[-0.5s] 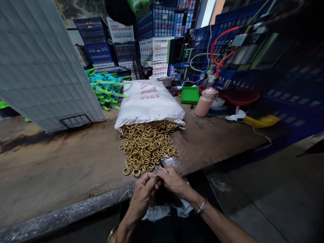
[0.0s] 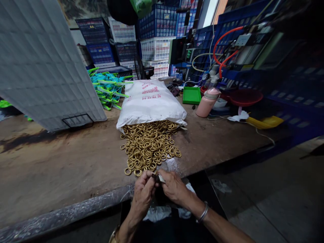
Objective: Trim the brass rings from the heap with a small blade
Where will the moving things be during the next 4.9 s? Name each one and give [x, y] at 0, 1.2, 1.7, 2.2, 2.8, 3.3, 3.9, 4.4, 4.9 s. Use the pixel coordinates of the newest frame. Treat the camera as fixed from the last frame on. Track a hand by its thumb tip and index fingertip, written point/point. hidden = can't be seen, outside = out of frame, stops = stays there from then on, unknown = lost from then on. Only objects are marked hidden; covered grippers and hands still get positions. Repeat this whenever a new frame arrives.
small blade with white-wrapped handle: [160, 178] [155, 153] [167, 155] [165, 167] [162, 167] [161, 168] [162, 166] [162, 166] [160, 171]
small bunch of brass rings: hidden [148, 196] [149, 189] hidden hidden hidden hidden hidden hidden
left hand: [156, 175]/[155, 181] [152, 179]/[154, 176] [152, 174]/[154, 176] [153, 170]/[153, 174] [153, 170]/[154, 176] [156, 173]/[158, 177] [156, 174]/[157, 178] [154, 172]/[154, 179] [153, 174]/[152, 181]
right hand: [165, 183]/[158, 181] [157, 156]/[157, 155] [162, 155]/[163, 161] [157, 166]/[160, 173] [156, 165]/[155, 171] [154, 167]/[157, 173] [156, 165]/[158, 174] [155, 164]/[158, 175] [152, 170]/[156, 176]

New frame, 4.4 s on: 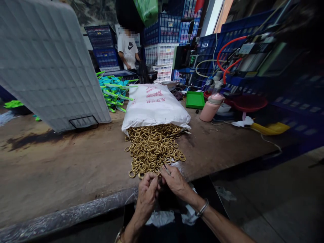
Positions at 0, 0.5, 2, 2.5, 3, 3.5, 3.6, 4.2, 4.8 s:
small blade with white-wrapped handle: [167, 169] [165, 174] [172, 163] [167, 160] [173, 163] [169, 166] [168, 168] [165, 175] [165, 172]
left hand: [159, 175]/[159, 182] [159, 177]/[157, 184] [155, 174]/[156, 180] [154, 175]/[156, 179] [154, 176]/[155, 176] [153, 174]/[154, 178] [154, 175]/[154, 176] [155, 176]/[154, 184] [155, 176]/[155, 182]
right hand: [160, 167]/[163, 178] [157, 173]/[160, 180] [174, 167]/[171, 167] [169, 163]/[167, 160] [168, 163]/[168, 166] [162, 168]/[162, 174] [160, 170]/[162, 177] [157, 172]/[159, 179] [158, 171]/[159, 178]

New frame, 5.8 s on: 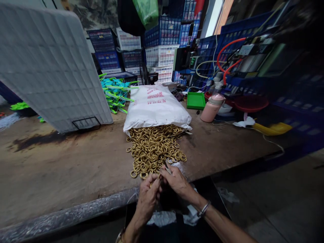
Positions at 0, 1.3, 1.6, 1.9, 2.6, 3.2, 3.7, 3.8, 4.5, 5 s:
small blade with white-wrapped handle: [168, 169] [167, 173] [167, 172] [167, 171] [165, 173] [164, 172] [156, 159] [155, 158] [162, 159] [161, 163]
left hand: [161, 177]/[162, 181] [161, 179]/[162, 188] [161, 178]/[162, 187] [160, 176]/[160, 186] [160, 171]/[159, 178] [159, 175]/[160, 184] [148, 175]/[150, 177] [146, 175]/[148, 173] [149, 165]/[149, 165] [152, 166]/[153, 170]
right hand: [161, 169]/[163, 176] [161, 173]/[163, 182] [159, 174]/[161, 182] [158, 172]/[160, 181] [166, 176]/[165, 179] [170, 176]/[164, 174] [160, 162]/[154, 159] [159, 160]/[155, 159] [155, 158]/[158, 166] [153, 163]/[158, 172]

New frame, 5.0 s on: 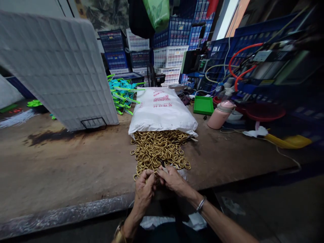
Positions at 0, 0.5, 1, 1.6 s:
small blade with white-wrapped handle: [165, 169] [164, 170] [164, 170] [159, 179]
brass ring: [155, 173] [155, 176] [156, 179] [153, 180]
left hand: [155, 172]/[156, 176] [156, 175]/[155, 181] stops
right hand: [157, 169]/[161, 179] [157, 172]/[158, 176] [158, 171]/[158, 176] [167, 187]/[159, 183]

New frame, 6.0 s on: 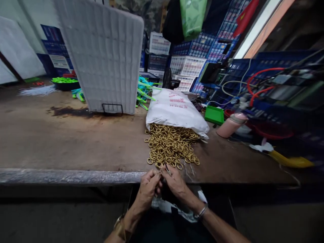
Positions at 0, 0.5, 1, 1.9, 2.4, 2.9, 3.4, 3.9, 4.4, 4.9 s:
small blade with white-wrapped handle: [168, 170] [187, 182] [188, 179] [180, 165] [196, 174] [191, 173] [191, 172] [182, 178] [183, 166] [181, 163]
small bunch of brass rings: hidden [180, 180] [188, 181] hidden hidden hidden hidden hidden hidden hidden
brass ring: hidden hidden hidden hidden [187, 175] [185, 175] [184, 175] [181, 174] [183, 173] [175, 173]
left hand: [160, 171]/[159, 180] [190, 174]/[185, 182] [200, 181]/[195, 191] [171, 191]/[172, 189] [189, 179]/[183, 178] [188, 178]/[189, 182] [186, 175]/[184, 182] [184, 172]/[181, 178] [185, 174]/[183, 180] [175, 168]/[177, 172]
right hand: [161, 167]/[162, 175] [188, 185]/[183, 184] [194, 186]/[187, 180] [184, 167]/[182, 164] [190, 172]/[190, 175] [186, 172]/[187, 179] [186, 171]/[185, 178] [185, 182]/[181, 181] [186, 172]/[181, 167] [182, 164]/[178, 163]

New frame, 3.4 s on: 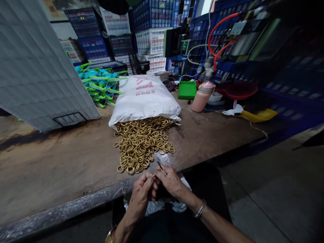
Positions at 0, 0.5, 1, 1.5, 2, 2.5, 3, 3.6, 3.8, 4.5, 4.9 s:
small blade with white-wrapped handle: [162, 169] [157, 177] [157, 162] [155, 158] [162, 158] [165, 155] [161, 161] [157, 161] [159, 160] [153, 170] [151, 158]
brass ring: [154, 176] [149, 176] [149, 178] [141, 179] hidden hidden hidden hidden hidden hidden [140, 196]
brass ring: hidden hidden hidden hidden hidden hidden [151, 160] [149, 166] [149, 168] [146, 170] [144, 179]
left hand: [153, 176]/[155, 183] [151, 175]/[151, 180] [149, 180]/[151, 185] [141, 174]/[145, 176] [147, 162]/[147, 164] [149, 158]/[146, 164] [151, 160]/[154, 162] [149, 167]/[150, 173] [147, 168]/[148, 173] [147, 170]/[147, 177] [143, 174]/[150, 180]
right hand: [157, 170]/[157, 177] [160, 180]/[155, 181] [160, 168]/[155, 164] [157, 160]/[153, 160] [156, 158]/[157, 162] [159, 156]/[158, 159] [153, 159]/[154, 165] [150, 162]/[152, 167] [153, 161]/[153, 168] [159, 176]/[152, 172] [155, 161]/[150, 158]

